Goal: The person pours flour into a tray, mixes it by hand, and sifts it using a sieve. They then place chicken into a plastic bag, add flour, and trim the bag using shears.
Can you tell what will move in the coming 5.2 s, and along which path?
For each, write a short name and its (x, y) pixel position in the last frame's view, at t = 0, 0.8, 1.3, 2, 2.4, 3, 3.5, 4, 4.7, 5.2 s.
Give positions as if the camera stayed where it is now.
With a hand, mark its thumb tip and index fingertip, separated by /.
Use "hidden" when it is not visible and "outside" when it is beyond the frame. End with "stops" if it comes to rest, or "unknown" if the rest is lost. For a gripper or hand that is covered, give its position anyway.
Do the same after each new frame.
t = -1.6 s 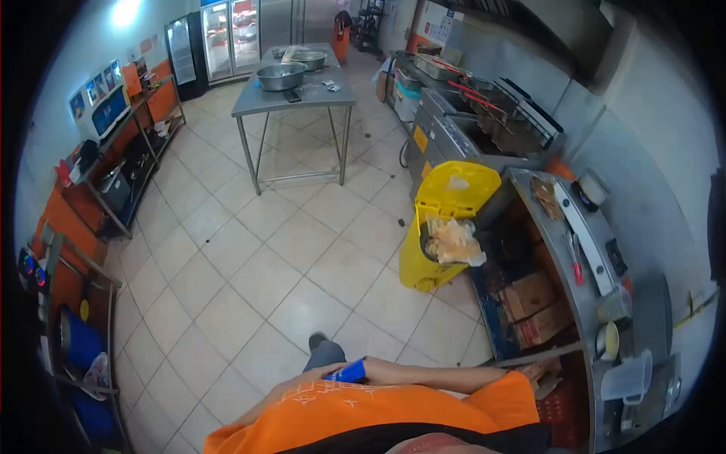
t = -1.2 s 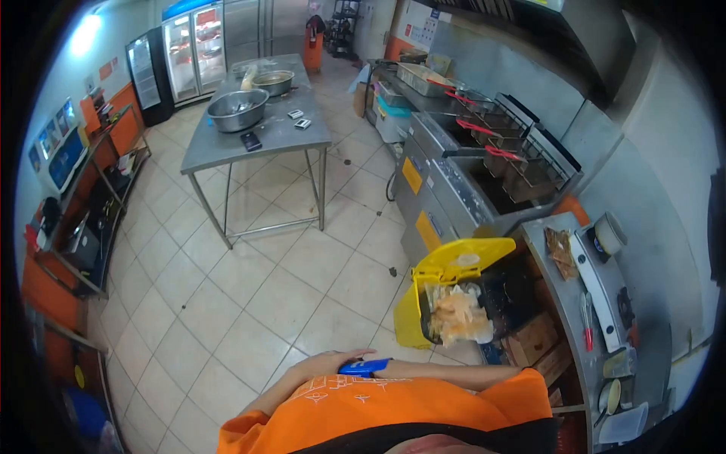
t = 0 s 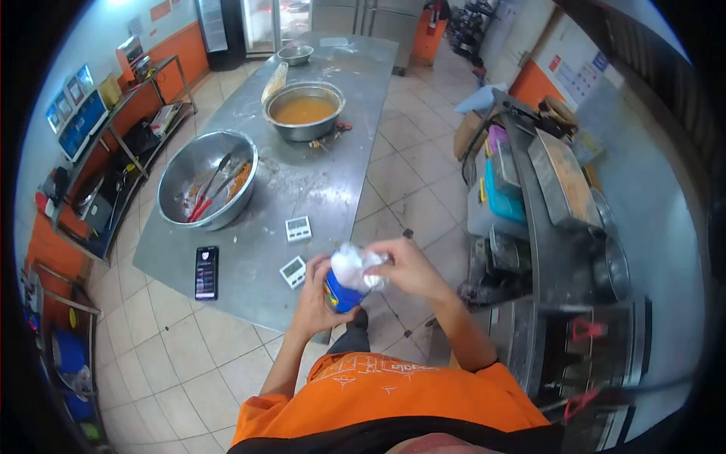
blue and yellow glove box: (341, 293) (322, 175) (314, 196) (314, 196) (308, 181) (305, 180) (305, 180) (305, 180) hidden hidden
white bunch of plastic gloves: (356, 267) (361, 113) (304, 156) (305, 150) (289, 153) (289, 153) (289, 153) hidden hidden hidden
single clear plastic glove: hidden hidden hidden (338, 144) (344, 133) (374, 118) (352, 142) hidden hidden hidden
steel strainer bowl of orange liquid: (304, 111) (304, 111) (304, 111) (304, 111) (304, 111) (304, 111) (304, 111) (303, 113) (331, 80) (442, 72)
left hand: (354, 308)/(334, 258) (349, 158)/(323, 128) (310, 161)/(309, 166) (321, 152)/(302, 149) (331, 150)/(322, 148) (363, 132)/(363, 135) (336, 129)/(340, 135) (267, 123)/(264, 137) (295, 74)/(290, 79) (412, 50)/(407, 48)
right hand: (366, 277)/(362, 262) (374, 102)/(369, 95) (328, 148)/(319, 123) (335, 150)/(325, 142) (343, 133)/(340, 132) (385, 110)/(394, 101) (388, 107)/(385, 109) (319, 83)/(322, 91) (359, 60)/(357, 67) (479, 73)/(474, 77)

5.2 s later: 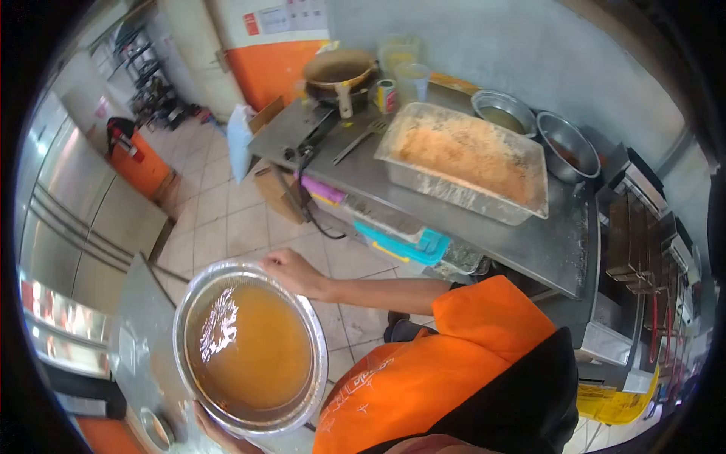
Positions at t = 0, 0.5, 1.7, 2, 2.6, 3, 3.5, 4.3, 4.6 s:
single clear plastic glove: hidden (310, 186) (549, 177) (544, 177) (467, 117) (467, 116) (459, 84) (434, 267) outside
steel strainer bowl of orange liquid: (250, 348) (411, 140) (579, 213) stops
steel strainer bowl of pale yellow liquid: (504, 115) (504, 115) (504, 115) (504, 115) (501, 119) (499, 119) (494, 87) (412, 175) (298, 400)
left hand: (206, 406)/(194, 397) (318, 125)/(321, 129) (571, 171)/(556, 172) (560, 164)/(552, 165) (472, 101)/(466, 102) (468, 101)/(466, 102) (460, 68)/(460, 69) (413, 258)/(372, 243) outside
right hand: (261, 265)/(266, 273) (477, 100)/(473, 112) (612, 244)/(604, 244) (601, 243)/(595, 246) (520, 133)/(523, 142) (523, 130)/(531, 136) (524, 98)/(528, 100) (427, 117)/(414, 115) (286, 324)/(275, 315)

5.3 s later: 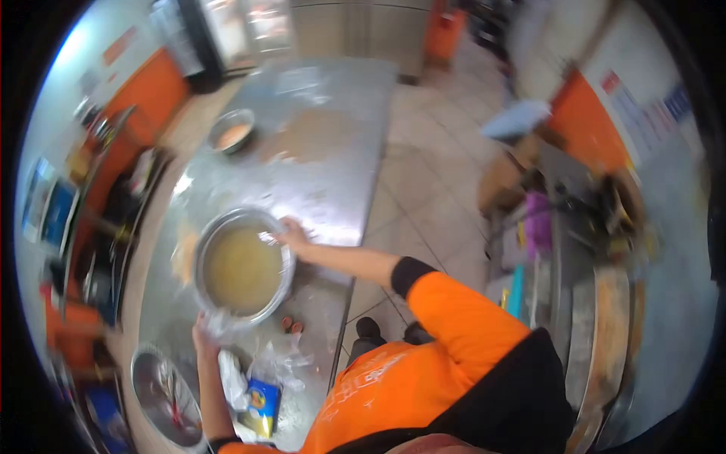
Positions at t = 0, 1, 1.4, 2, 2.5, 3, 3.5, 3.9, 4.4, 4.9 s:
single clear plastic glove: (221, 328) (517, 286) (565, 290) (551, 301) (554, 310) (542, 302) hidden hidden hidden hidden
rectangular steel tray of white flour: hidden (544, 289) (544, 289) (544, 289) (544, 289) (544, 289) (520, 296) (511, 308) (505, 322) (481, 272)
left hand: (203, 313)/(211, 305) (498, 289)/(495, 285) (533, 299)/(530, 300) (534, 293)/(535, 290) (550, 309)/(562, 320) (535, 318)/(537, 315) (519, 323)/(519, 323) (522, 255)/(513, 252) (511, 273)/(505, 280) (434, 260)/(432, 265)
right hand: (269, 237)/(275, 225) (528, 299)/(528, 298) (561, 298)/(563, 301) (546, 300)/(557, 300) (531, 310)/(533, 301) (551, 308)/(547, 293) (531, 334)/(528, 331) (491, 353)/(494, 360) (498, 370)/(504, 371) (497, 328)/(503, 319)

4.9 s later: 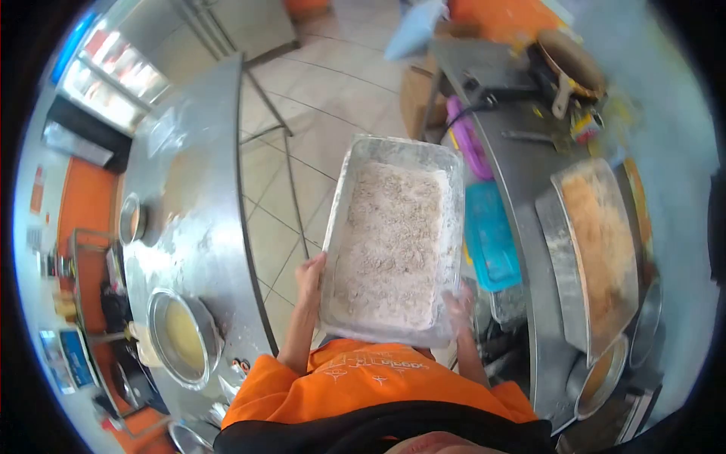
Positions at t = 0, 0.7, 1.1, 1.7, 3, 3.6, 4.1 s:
rectangular steel tray of white flour: (392, 241) (184, 186) (164, 165) (166, 184) (190, 193) stops
left hand: (325, 255)/(329, 259) (166, 247)/(172, 243) (154, 242)/(145, 254) (178, 250)/(176, 278) (193, 236)/(195, 257) stops
right hand: (443, 296)/(449, 280) (239, 159)/(235, 147) (155, 129)/(172, 134) (179, 182)/(177, 176) (174, 181)/(170, 188) (175, 199)/(171, 201) (170, 198)/(165, 203)

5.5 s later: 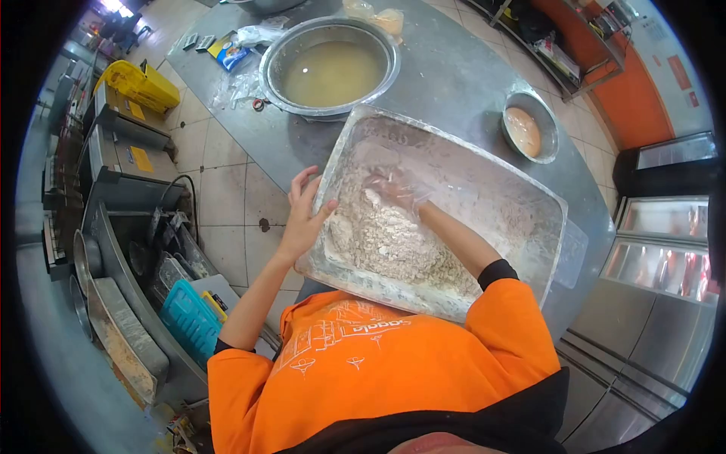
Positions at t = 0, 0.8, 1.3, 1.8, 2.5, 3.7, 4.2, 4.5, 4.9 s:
left hand: (338, 203)/(329, 177) (336, 203)/(325, 179) (337, 203)/(328, 178) (336, 202)/(326, 178) (335, 204)/(325, 179) (278, 337)/(282, 338) (248, 248)/(258, 226) (281, 236)/(278, 216) (283, 238)/(279, 219)
right hand: (371, 183)/(367, 171) (466, 225)/(480, 217) (438, 229)/(448, 203) (481, 206)/(486, 210) (473, 285)/(478, 269) (429, 213)/(445, 191) (398, 178)/(396, 157) (372, 167)/(371, 151) (347, 208)/(345, 200)

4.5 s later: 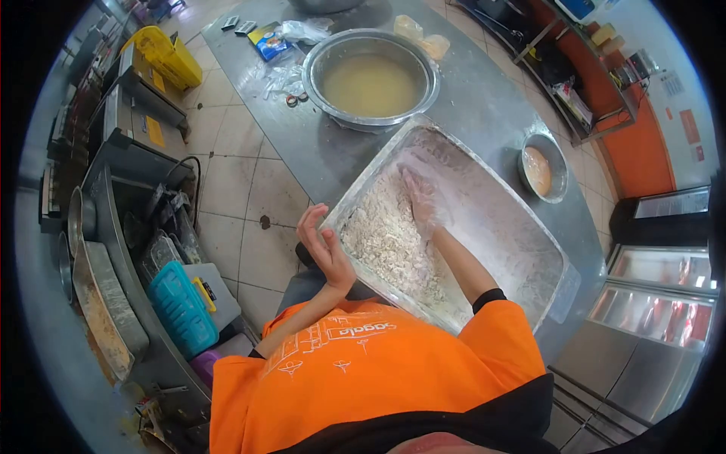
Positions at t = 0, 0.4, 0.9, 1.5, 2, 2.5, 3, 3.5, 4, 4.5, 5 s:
left hand: (326, 229)/(323, 209) (329, 231)/(322, 212) (311, 249)/(305, 225) (281, 322)/(288, 326) (219, 275)/(226, 273) (197, 132)/(200, 126) (172, 108)/(170, 124) (168, 47)/(168, 52) (183, 38)/(188, 38) (180, 42)/(181, 43) (167, 57)/(167, 62)
right hand: (410, 181)/(409, 166) (388, 215)/(382, 207) (434, 206)/(406, 188) (437, 221)/(446, 197) (363, 80)/(341, 67) (248, 34)/(243, 36) outside outside outside/(189, 4) (188, 0)/(192, 4) (183, 3)/(188, 6)

